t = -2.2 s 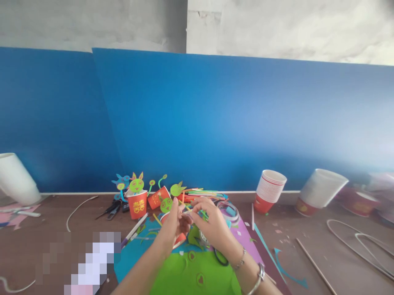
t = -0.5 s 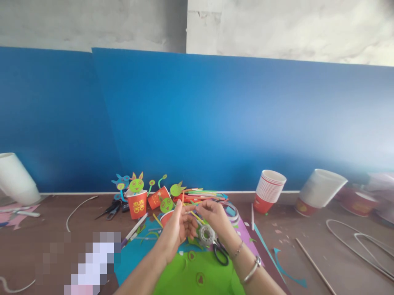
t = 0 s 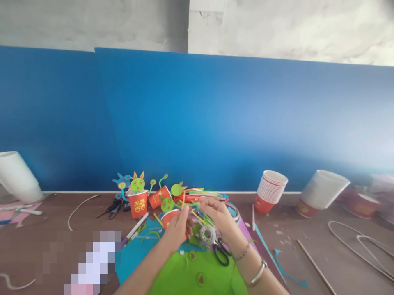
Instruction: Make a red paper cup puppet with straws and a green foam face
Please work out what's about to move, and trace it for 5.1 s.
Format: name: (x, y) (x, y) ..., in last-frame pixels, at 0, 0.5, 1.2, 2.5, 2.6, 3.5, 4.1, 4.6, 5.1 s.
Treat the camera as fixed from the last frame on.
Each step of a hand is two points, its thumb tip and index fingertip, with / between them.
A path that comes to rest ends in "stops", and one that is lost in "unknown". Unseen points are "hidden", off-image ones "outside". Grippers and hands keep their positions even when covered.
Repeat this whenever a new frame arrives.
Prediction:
red cup puppet with yellow and orange straws and green face: (169, 218) (169, 218) (169, 218) (169, 218) (169, 218) (169, 218) (169, 218) (169, 226) (170, 226)
green foam ear piece: (197, 205) (189, 212) (192, 213) (194, 215) (193, 215) (196, 216) (192, 214) (203, 206) (205, 202)
left hand: (187, 202)/(195, 210) (187, 202)/(196, 216) (195, 222)/(195, 224) (193, 221)/(192, 229) (193, 220)/(191, 229) (198, 214)/(194, 222) (200, 220)/(191, 222) (163, 201)/(162, 198) (159, 204)/(161, 199)
right hand: (199, 206)/(200, 212) (192, 218)/(192, 223) (197, 216)/(196, 220) (199, 219)/(192, 215) (200, 220)/(191, 217) (198, 217)/(196, 222) (199, 225)/(190, 216) (208, 211)/(201, 210) (207, 202)/(205, 203)

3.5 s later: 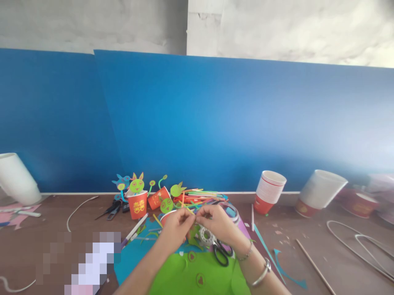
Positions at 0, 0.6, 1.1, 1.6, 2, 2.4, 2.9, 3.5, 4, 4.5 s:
red cup puppet with yellow and orange straws and green face: (166, 217) (166, 217) (169, 227) (170, 227) (177, 239) (191, 246) (191, 246) (192, 246) (192, 247) (198, 228)
red cup puppet with blue and green straws and green face: (138, 204) (138, 204) (138, 204) (138, 204) (129, 207) (97, 217) stops
green foam ear piece: (196, 216) (192, 214) (202, 206) (204, 202) (205, 200) (200, 204) (200, 204) (200, 204) (199, 206) (213, 199)
left hand: (198, 215)/(193, 223) (200, 220)/(190, 222) (162, 202)/(162, 198) (159, 204)/(160, 200) (178, 206)/(175, 198) (190, 214)/(187, 206) (191, 214)/(187, 207) (190, 215)/(187, 207) (193, 215)/(189, 207) (207, 238)/(186, 197)
right hand: (197, 218)/(195, 223) (199, 225)/(190, 217) (207, 212)/(201, 210) (206, 203)/(204, 203) (205, 199)/(203, 200) (203, 205)/(199, 207) (202, 206)/(199, 207) (203, 207)/(199, 208) (203, 211)/(197, 200) (210, 202)/(211, 193)

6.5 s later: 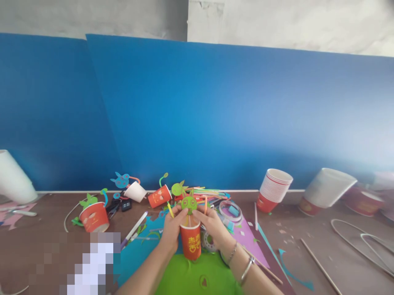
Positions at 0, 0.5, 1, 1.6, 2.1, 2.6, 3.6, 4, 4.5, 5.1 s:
red cup puppet with yellow and orange straws and green face: (191, 238) (191, 236) (185, 228) (186, 223) stops
thin white tape roll: (230, 211) (230, 211) (230, 211) (228, 209) (226, 207) (210, 206) (208, 206) (206, 205) (235, 216) (235, 216)
left hand: (190, 209)/(187, 209) (184, 209)/(186, 201) (179, 205)/(174, 198) (185, 218)/(182, 203) (203, 240)/(216, 228) (200, 228)/(201, 208) (198, 215)/(196, 214) (196, 217)/(197, 219) (185, 215)/(188, 218) (185, 204)/(185, 207)
right hand: (191, 210)/(188, 210) (205, 202)/(204, 212) (210, 233)/(205, 233) (226, 214)/(222, 220) (231, 213)/(226, 213) (211, 218)/(207, 218) (204, 214)/(202, 219) (205, 217)/(204, 225) (200, 211)/(199, 218) (204, 241)/(202, 244)

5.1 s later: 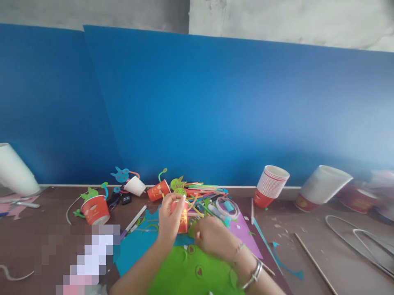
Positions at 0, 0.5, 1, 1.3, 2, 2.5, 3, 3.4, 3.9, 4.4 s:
small green foam circle: (191, 248) (193, 230) (195, 214) (196, 204) (195, 206) (195, 208) (195, 207) (197, 203) (195, 202) (194, 205)
left hand: (183, 198)/(183, 200) (183, 197)/(184, 199) (186, 197)/(185, 202) (195, 205)/(193, 208) (193, 205)/(194, 209) (193, 204)/(189, 200) (195, 202)/(193, 211) (196, 206)/(194, 214) (194, 205)/(192, 211) (192, 206)/(194, 212)
right hand: (200, 233)/(198, 235) (195, 251)/(191, 252) (200, 225)/(197, 231) (200, 205)/(200, 215) (197, 208)/(197, 216) (198, 209)/(200, 213) (197, 208)/(200, 215) (198, 202)/(202, 210) (200, 197)/(197, 202) (198, 204)/(192, 208)

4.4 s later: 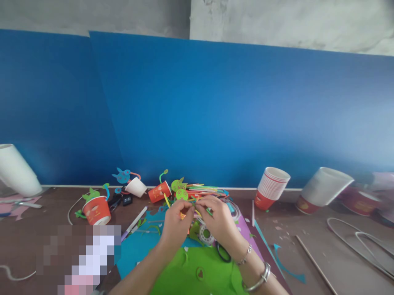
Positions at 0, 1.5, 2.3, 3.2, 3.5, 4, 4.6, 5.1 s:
red cup puppet with yellow and orange straws and green face: (183, 216) (183, 216) (183, 216) (187, 205) (189, 204) (193, 209) stops
small green foam circle: (195, 206) (195, 202) (199, 201) (211, 192) (215, 191) (224, 186) (211, 205) (219, 191)
left hand: (193, 207)/(195, 213) (193, 202)/(192, 206) (191, 204)/(191, 208) (191, 207)/(178, 201) (193, 206)/(177, 198) (201, 213)/(193, 197) (204, 220)/(197, 201) (203, 216)/(195, 200)
right hand: (199, 205)/(193, 209) (198, 206)/(198, 208) (199, 206)/(197, 200) (212, 191)/(215, 194) (217, 189)/(219, 190) (224, 185)/(225, 188) (209, 207)/(212, 208) (221, 192)/(223, 194)

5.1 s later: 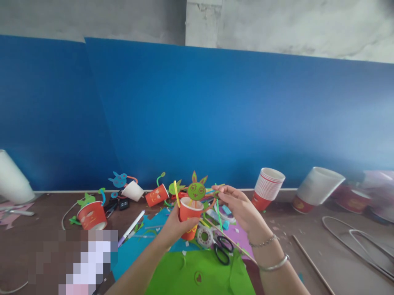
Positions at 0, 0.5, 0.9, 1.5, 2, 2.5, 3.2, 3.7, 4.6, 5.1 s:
red cup puppet with yellow and orange straws and green face: (191, 214) (191, 214) (191, 214) (192, 214) (192, 214) (189, 212) (187, 212) (183, 212) (180, 213) (177, 218)
left hand: (200, 218)/(192, 202) (199, 218)/(192, 202) (200, 218)/(192, 202) (202, 218)/(193, 202) (203, 218)/(194, 202) (199, 215)/(190, 201) (198, 213)/(188, 200) (189, 210)/(176, 200) (182, 210)/(182, 196) (199, 285)/(201, 258)
right hand: (218, 193)/(220, 196) (219, 191)/(224, 195) (217, 191)/(221, 194) (216, 188)/(219, 186) (216, 190)/(219, 185) (218, 185)/(214, 184) (210, 190)/(213, 188) (203, 275)/(200, 268) (203, 274)/(197, 267) (231, 217)/(226, 220)

